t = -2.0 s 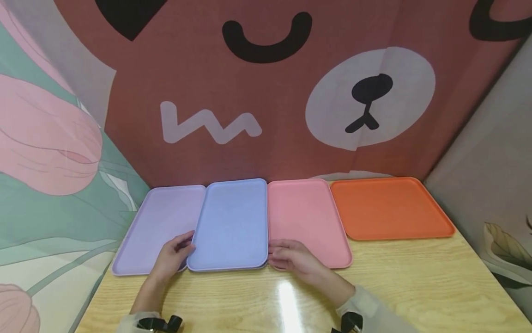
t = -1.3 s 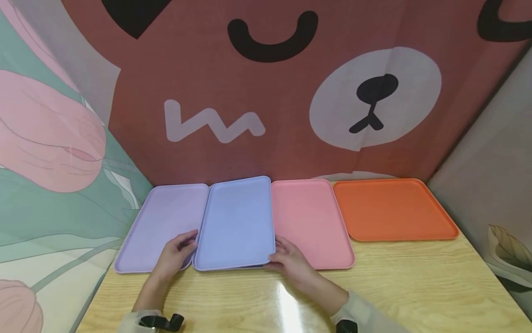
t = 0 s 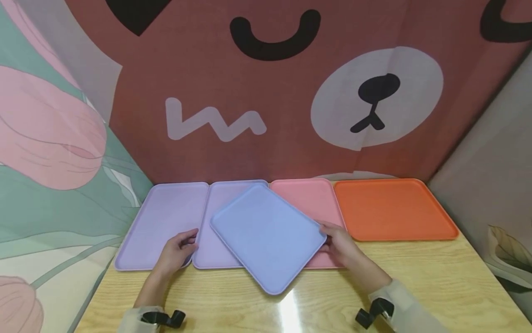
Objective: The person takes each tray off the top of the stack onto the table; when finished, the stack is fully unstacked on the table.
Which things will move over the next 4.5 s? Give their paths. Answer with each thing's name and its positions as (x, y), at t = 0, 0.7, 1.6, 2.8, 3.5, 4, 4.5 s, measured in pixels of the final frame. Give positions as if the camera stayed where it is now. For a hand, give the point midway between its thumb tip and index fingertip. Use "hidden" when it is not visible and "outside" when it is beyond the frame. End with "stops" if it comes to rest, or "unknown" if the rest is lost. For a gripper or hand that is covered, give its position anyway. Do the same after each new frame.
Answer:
light blue tray: (268, 234) (273, 223) (271, 223) (280, 213) (286, 210) (314, 219) (360, 235)
right hand: (319, 224) (329, 211) (311, 245) (330, 228) (341, 222) (378, 227) (433, 242)

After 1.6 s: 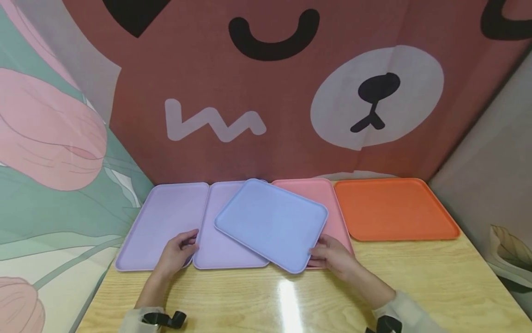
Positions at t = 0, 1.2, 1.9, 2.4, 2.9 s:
light blue tray: (272, 223) (280, 213) (286, 210) (314, 219) (361, 234)
right hand: (312, 245) (330, 228) (341, 222) (379, 227) (434, 242)

